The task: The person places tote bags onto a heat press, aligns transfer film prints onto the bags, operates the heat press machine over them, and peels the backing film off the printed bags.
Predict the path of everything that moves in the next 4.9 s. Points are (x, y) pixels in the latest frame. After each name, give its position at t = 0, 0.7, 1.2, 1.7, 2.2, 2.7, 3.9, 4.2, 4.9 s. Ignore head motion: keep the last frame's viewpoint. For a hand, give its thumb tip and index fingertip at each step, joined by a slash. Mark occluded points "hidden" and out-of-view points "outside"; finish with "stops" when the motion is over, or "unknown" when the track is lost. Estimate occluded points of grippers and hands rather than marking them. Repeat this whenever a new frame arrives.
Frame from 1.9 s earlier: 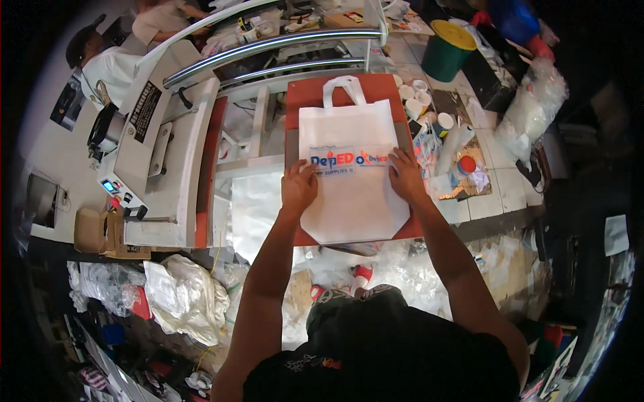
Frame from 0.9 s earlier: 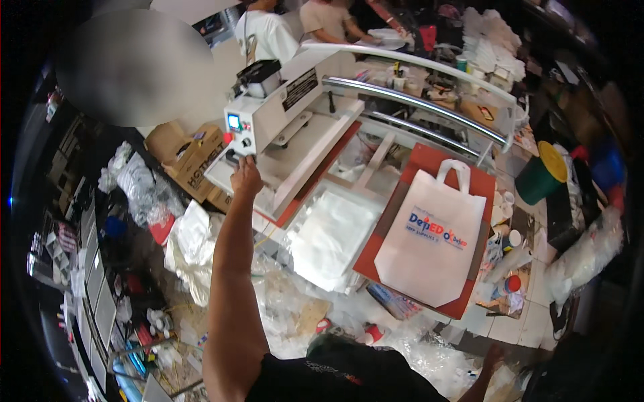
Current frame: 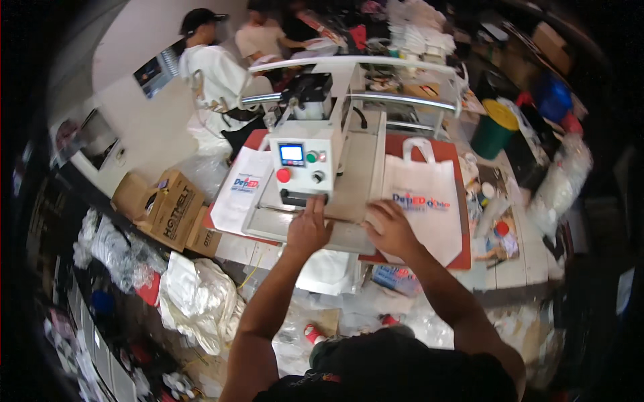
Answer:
white sliding heat press head: (317, 166) (423, 179) (415, 169) (424, 180) stops
clear DepED transfer film: (249, 184) (249, 184) (249, 184) (249, 184) (242, 184) (322, 336) hidden hidden hidden
white tote bag: (326, 269) (326, 269) (326, 269) (326, 269) (326, 269) (326, 269) (324, 240) stops
left hand: (329, 222)/(319, 198) (255, 319)/(251, 313) (241, 311)/(239, 307) (210, 286)/(209, 285) (213, 301)/(212, 301) (223, 294)/(222, 293) (238, 308)/(237, 305) (252, 301)/(251, 299) (244, 312)/(243, 310)
right hand: (370, 226)/(372, 210) (411, 216)/(417, 205) (404, 205)/(407, 196) (281, 181)/(287, 171) (255, 213)/(255, 208) (336, 335)/(341, 343) (353, 262)/(355, 263) (362, 264)/(363, 268) (353, 257)/(358, 261)

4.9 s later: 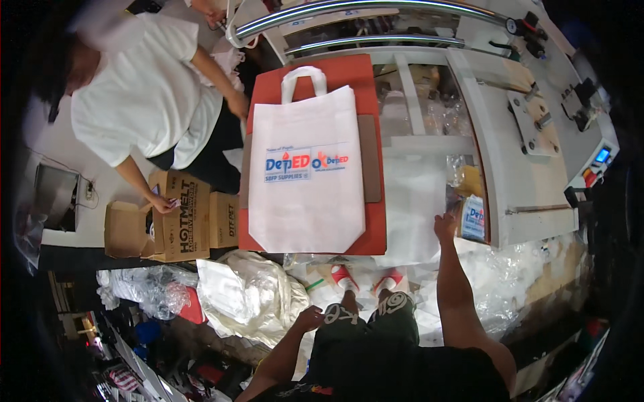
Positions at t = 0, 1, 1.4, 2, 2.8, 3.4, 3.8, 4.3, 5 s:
white tote bag: (413, 206) (422, 218) (416, 280) (409, 361) (417, 365) (413, 368) (405, 365) (348, 355) (270, 348)
left hand: (326, 317)/(321, 312) (340, 307)/(336, 303) (375, 268)/(376, 263) (365, 257)/(368, 249) (368, 255)/(369, 247) (367, 253)/(363, 243) (362, 256)/(358, 246) (325, 264)/(320, 255) (280, 259)/(280, 251)
right hand: (436, 215)/(442, 218) (452, 208)/(453, 205) (468, 266)/(467, 264) (471, 246)/(469, 237) (474, 244)/(471, 237) (473, 243)/(470, 238) (467, 244)/(465, 239) (428, 247)/(425, 243) (387, 251)/(385, 245)

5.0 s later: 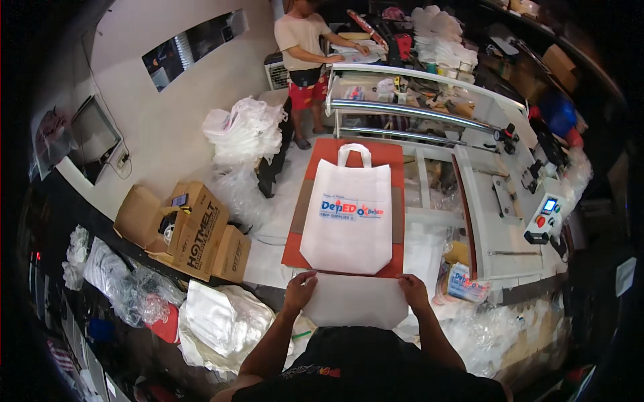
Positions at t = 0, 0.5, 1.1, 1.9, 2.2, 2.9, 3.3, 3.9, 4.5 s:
white tote bag: (356, 299) (350, 297) (350, 299) (349, 297) (349, 296) (350, 266) (345, 96) (351, 216) (352, 216)
left hand: (315, 279)/(313, 274) (309, 273)/(307, 268) (309, 273)/(307, 268) (309, 271)/(308, 266) (309, 270)/(308, 266) (308, 240)/(307, 236) (216, 89)/(207, 72) (311, 225)/(310, 214) (313, 233)/(304, 222)
right hand: (401, 280)/(398, 277) (397, 278)/(395, 275) (398, 278)/(396, 275) (398, 275)/(396, 273) (397, 274)/(396, 272) (404, 249)/(404, 251) (507, 116)/(506, 102) (387, 227)/(387, 222) (386, 235)/(396, 229)

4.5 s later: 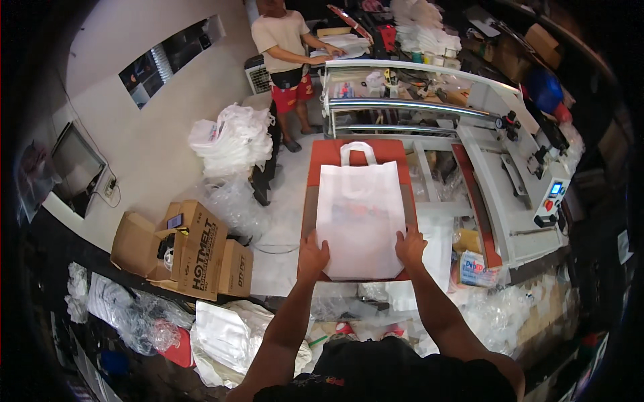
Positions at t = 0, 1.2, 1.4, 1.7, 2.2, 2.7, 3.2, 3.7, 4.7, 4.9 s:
left hand: (324, 242)/(312, 231) (356, 242)/(351, 222) (356, 244)/(351, 223) (355, 245)/(349, 224) (354, 244)/(349, 223) (353, 239)/(347, 219) (364, 249)/(358, 227) (389, 251)/(388, 228) (383, 261)/(381, 239) (385, 261)/(383, 238)
right hand: (399, 234)/(408, 227) (368, 177)/(373, 166) (371, 162)/(376, 153) (383, 190)/(380, 179) (349, 172)/(367, 159) (358, 214)/(366, 194) (429, 288)/(439, 275) (463, 295)/(469, 293) (465, 276)/(469, 277) (469, 275)/(472, 277)

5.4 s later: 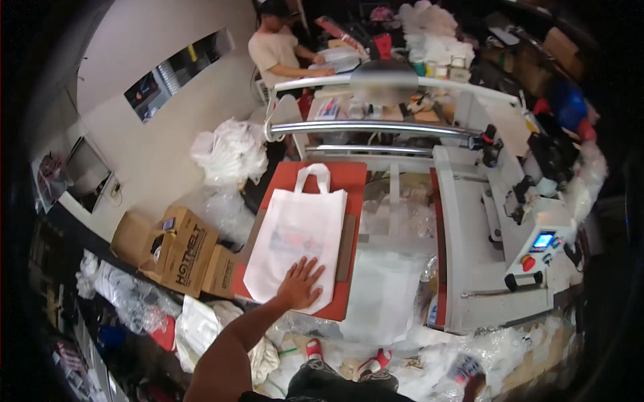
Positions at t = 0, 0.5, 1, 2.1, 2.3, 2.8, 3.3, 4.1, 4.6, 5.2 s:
clear DepED transfer film: (464, 369) outside (321, 348) (305, 356) (340, 354) (359, 375) (327, 342) (299, 242) stops
clear DepED transfer film: (464, 369) outside (307, 350) (318, 350) (374, 353) (405, 331) (431, 311) stops
left hand: (316, 290)/(318, 268) (323, 285)/(322, 263) (310, 336)/(316, 329) (293, 339)/(297, 333) (314, 336)/(315, 335) (330, 367)/(329, 365) (294, 322)/(295, 320) (267, 232)/(265, 227) (267, 231)/(265, 225) (266, 249)/(268, 243)
right hand: (474, 369)/(472, 372) outside (349, 348)/(352, 348) (344, 363)/(348, 355) (387, 350)/(389, 345) (443, 322)/(446, 319) (410, 382)/(410, 384) (344, 269)/(346, 260) (320, 259)/(324, 247) (324, 261)/(329, 250)

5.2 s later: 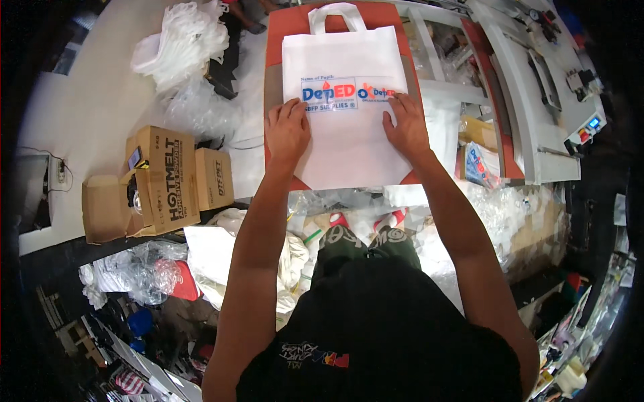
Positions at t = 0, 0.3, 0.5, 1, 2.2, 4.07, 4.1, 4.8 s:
white sliding heat press head: (550, 95) (550, 95) (550, 95) (544, 95) (412, 85) (473, 65) stops
clear DepED transfer film: hidden hidden hidden hidden (565, 154) (552, 215) (545, 221) hidden
white tote bag: (441, 136) (441, 136) (441, 136) (441, 136) (441, 136) (441, 136) (441, 136) (459, 150)
left hand: (303, 114)/(304, 105) (299, 115)/(301, 104) (274, 127)/(273, 115) (252, 262)/(248, 260) (362, 317)/(363, 317) (442, 293)/(442, 295) (443, 290)/(442, 292) (394, 309)/(392, 309)
right hand: (389, 114)/(393, 99) (387, 112)/(392, 95) (445, 118)/(455, 100) (553, 140)/(562, 135) (436, 140)/(434, 108) (522, 210)/(521, 208) (519, 211)/(517, 209) (442, 160)/(447, 161)

